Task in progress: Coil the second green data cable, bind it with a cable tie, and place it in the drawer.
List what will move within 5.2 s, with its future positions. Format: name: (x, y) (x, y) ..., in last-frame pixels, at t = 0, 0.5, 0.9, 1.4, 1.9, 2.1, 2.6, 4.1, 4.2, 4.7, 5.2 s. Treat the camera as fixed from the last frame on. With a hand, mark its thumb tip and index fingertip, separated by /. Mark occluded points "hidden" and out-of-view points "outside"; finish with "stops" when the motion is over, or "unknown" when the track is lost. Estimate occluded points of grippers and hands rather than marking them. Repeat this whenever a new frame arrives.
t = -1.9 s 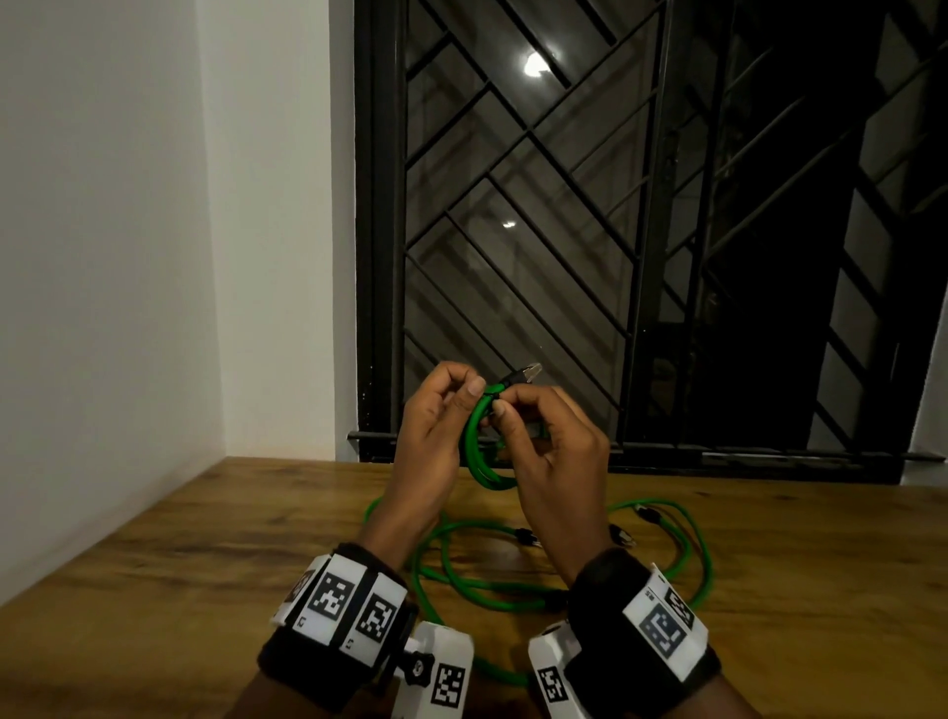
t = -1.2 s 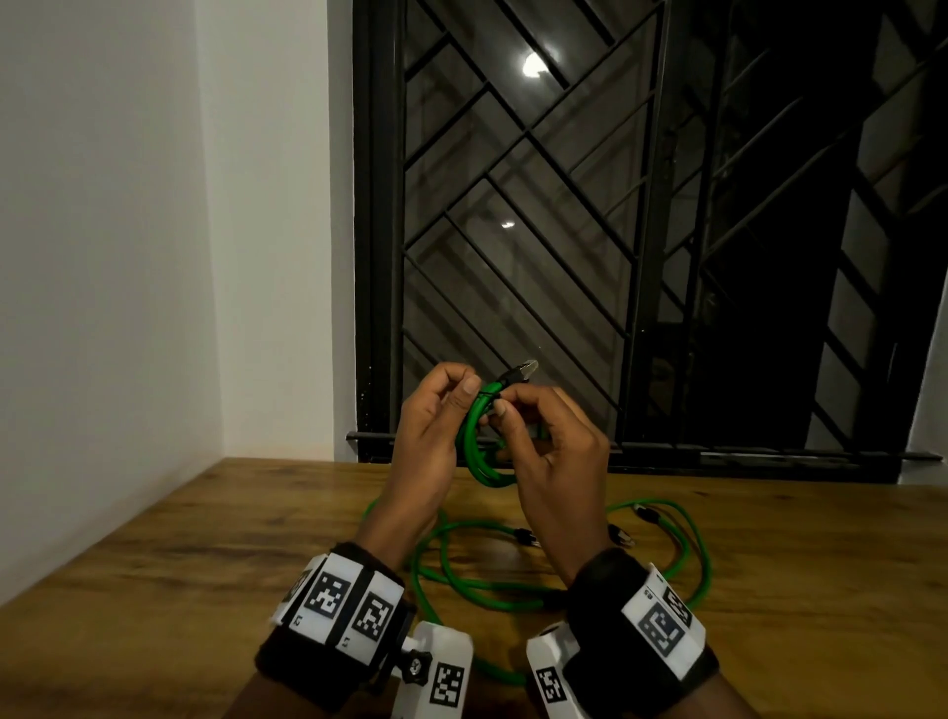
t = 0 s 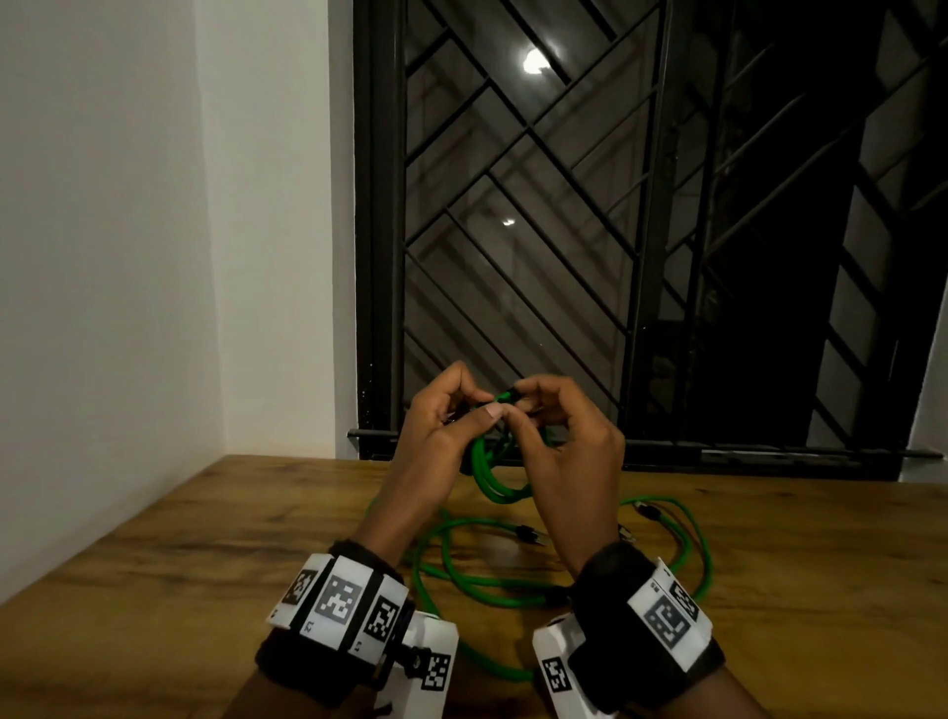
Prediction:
green data cable: (496, 457) (492, 468) (495, 471) (505, 459) (512, 480) (510, 471) (498, 450) (518, 436) (523, 445) (525, 456) (517, 455)
black cable tie: (499, 405) (494, 413) (500, 414) (515, 414) (535, 424) (528, 419) (497, 403) (540, 391) (545, 398) (549, 407) (538, 405)
left hand: (497, 404)/(488, 412) (488, 408)/(487, 412) (490, 409)/(499, 404) (510, 422)/(514, 395) (518, 447)/(526, 422) (519, 440)/(525, 418) (499, 419)/(501, 400) (517, 408)/(528, 362) (535, 423)/(541, 372) (534, 415)/(547, 396) (525, 412)/(540, 395)
right hand: (510, 409)/(515, 398) (507, 413)/(506, 418) (512, 414)/(517, 418) (541, 404)/(535, 413) (561, 407)/(551, 416) (548, 403)/(543, 412) (512, 413)/(507, 405) (548, 406)/(533, 376) (553, 416)/(538, 384) (560, 414)/(545, 404) (548, 413)/(547, 410)

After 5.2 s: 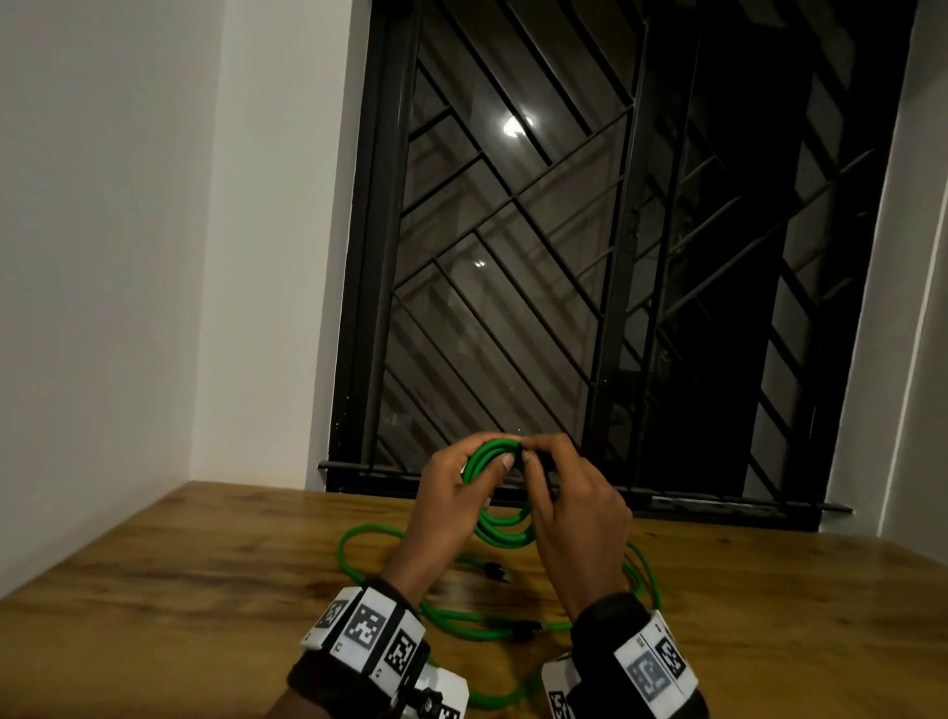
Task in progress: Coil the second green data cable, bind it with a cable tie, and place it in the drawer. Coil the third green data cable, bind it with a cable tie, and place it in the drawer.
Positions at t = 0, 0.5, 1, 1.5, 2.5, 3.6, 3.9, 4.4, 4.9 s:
green data cable: (499, 494) (510, 501) (522, 519) (532, 515) (522, 508) outside outside outside outside
black cable tie: (520, 449) (530, 454) (546, 467) (554, 464) (534, 449) outside outside outside hidden
left hand: (507, 455)/(521, 441) (520, 467)/(531, 441) (543, 493)/(539, 466) (549, 491)/(545, 457) (532, 479)/(522, 454) (840, 586)/(852, 583) (870, 595)/(891, 593) (851, 607)/(869, 609) (675, 543)/(685, 534)
right hand: (529, 457)/(527, 454) (543, 453)/(536, 455) (557, 448)/(550, 451) (568, 440)/(558, 448) (540, 470)/(537, 449) outside outside outside outside

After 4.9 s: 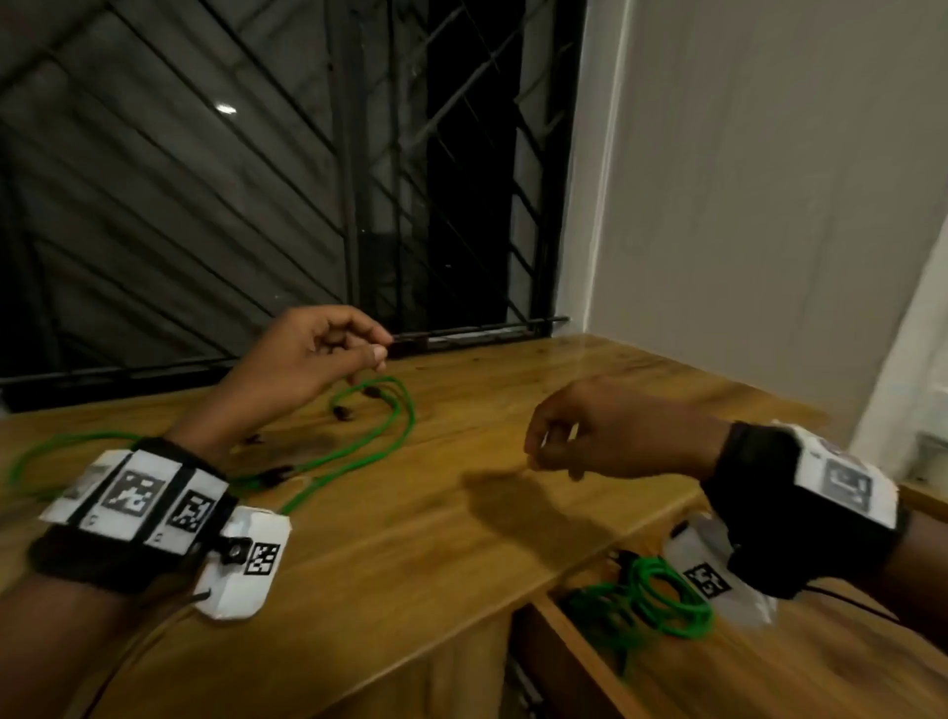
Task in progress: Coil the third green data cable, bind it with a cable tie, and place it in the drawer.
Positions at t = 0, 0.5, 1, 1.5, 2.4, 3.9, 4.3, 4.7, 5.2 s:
green data cable: (333, 474) (333, 474) (333, 474) (215, 538) (273, 228) (156, 322) (104, 162) (77, 133) (31, 3)
left hand: (379, 354)/(388, 345) (209, 343)/(201, 353) (157, 320)/(109, 337) (132, 319)/(88, 337) (208, 352)/(209, 331) (88, 240)/(125, 225) (132, 194)/(169, 165) (61, 115)/(91, 73) outside/(25, 30)
right hand: (528, 455)/(527, 461) (271, 396)/(262, 401) (216, 478)/(213, 474) (190, 560)/(194, 549) (322, 271)/(299, 270) (223, 366)/(232, 368) (190, 306)/(190, 290) (115, 290)/(161, 288) (105, 151)/(112, 142)

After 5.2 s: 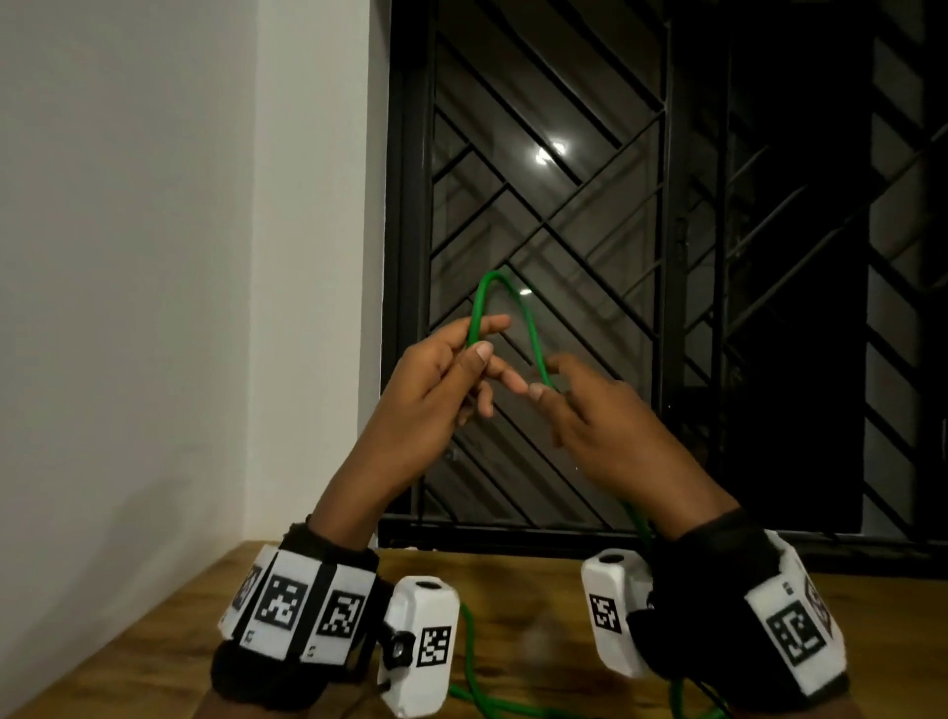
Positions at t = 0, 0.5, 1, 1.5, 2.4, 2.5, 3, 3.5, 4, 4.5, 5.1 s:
green data cable: (518, 304) (474, 383) (494, 392) (510, 377) (500, 380) (503, 388) (448, 365) (397, 312) (440, 351) (466, 381) (490, 396)
left hand: (481, 344)/(504, 318) (495, 367)/(509, 328) (496, 399)/(524, 374) (501, 381)/(533, 383) (481, 340)/(485, 364) (477, 346)/(481, 367) (397, 308)/(410, 317) (401, 283)/(421, 281) (473, 364)/(488, 365) (510, 425)/(502, 419) (504, 415)/(485, 444)
right hand: (528, 390)/(528, 379) (476, 470)/(508, 487) (505, 427)/(515, 431) (539, 367)/(539, 366) (544, 346)/(519, 325) (545, 350)/(527, 332) (461, 408)/(445, 360) (432, 440)/(425, 435) (482, 428)/(487, 416) (517, 407)/(507, 389) (540, 376)/(516, 371)

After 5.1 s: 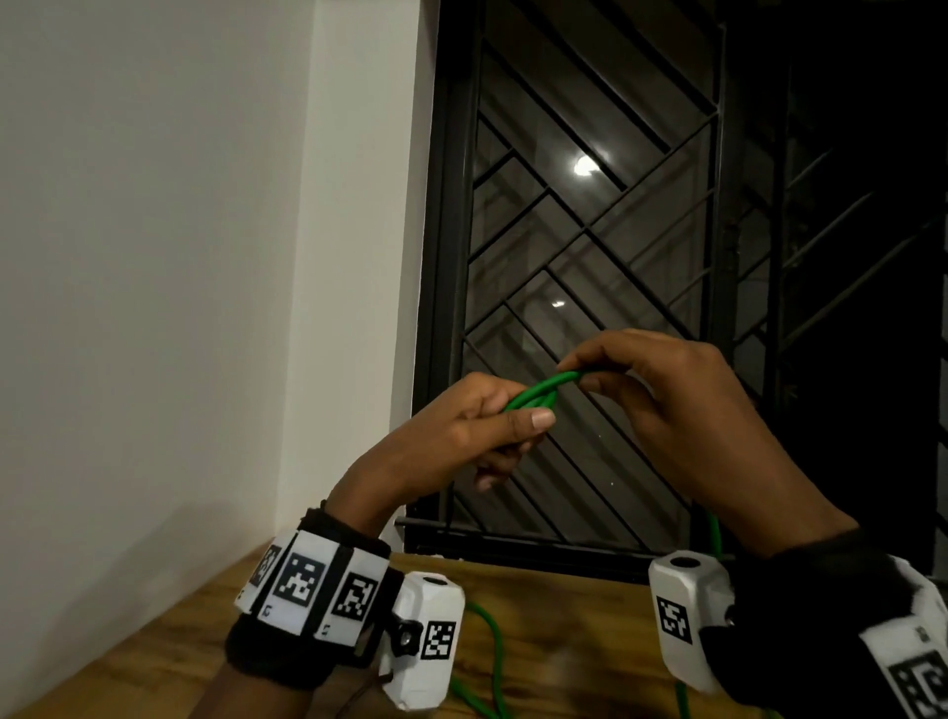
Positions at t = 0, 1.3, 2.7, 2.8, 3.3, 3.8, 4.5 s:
green data cable: (533, 396) (531, 388) (453, 325) (455, 333) (487, 381) (476, 373) (472, 375)
left hand: (548, 417)/(527, 446) (538, 352)/(518, 423) (497, 345)/(501, 352) (500, 355)/(497, 361) (525, 422)/(518, 419) (517, 428)/(508, 411) (517, 418)/(500, 419)
right hand: (586, 378)/(561, 371) (576, 376)/(570, 365) (483, 454)/(474, 433) (497, 447)/(495, 418) (524, 449)/(524, 451) (545, 436)/(545, 420) (554, 424)/(533, 411)

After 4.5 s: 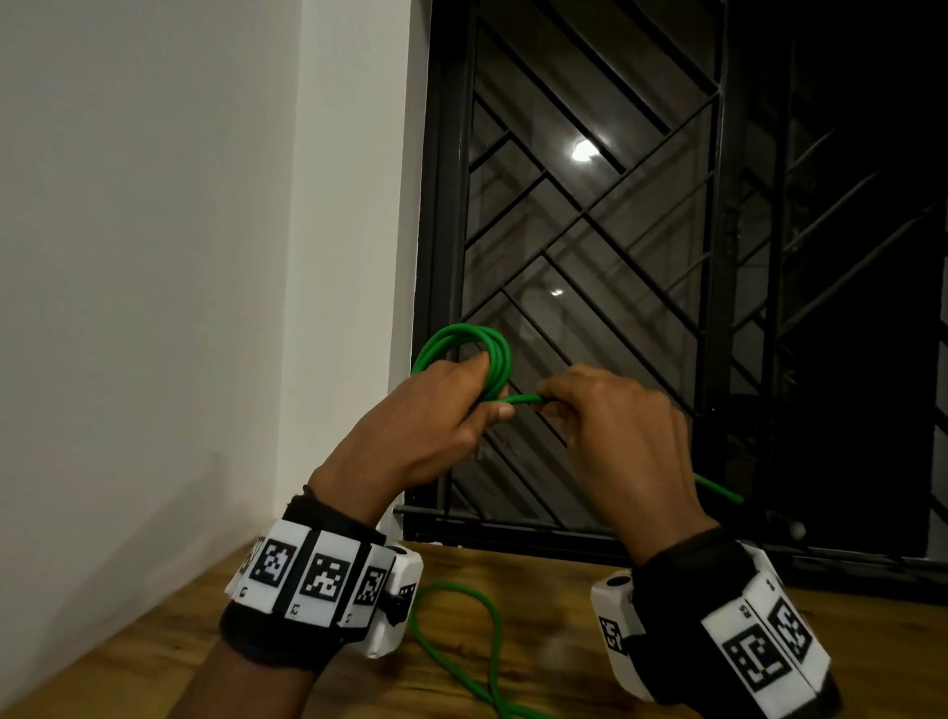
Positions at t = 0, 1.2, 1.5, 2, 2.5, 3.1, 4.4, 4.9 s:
green data cable: (468, 360) (505, 375) (500, 371) (442, 336) (440, 332) (511, 383) (498, 436) (538, 434)
left hand: (514, 404)/(497, 404) (497, 360)/(480, 407) (487, 326)/(473, 377) (405, 271)/(435, 305) (444, 284)/(451, 309) (527, 340)/(561, 373) (543, 399)/(570, 427) (526, 369)/(543, 412)
right hand: (552, 410)/(530, 397) (552, 352)/(541, 343) (546, 359)/(550, 359) (482, 430)/(494, 421) (512, 446)/(470, 441) (519, 371)/(523, 386) (524, 355)/(556, 366) (543, 350)/(547, 379)

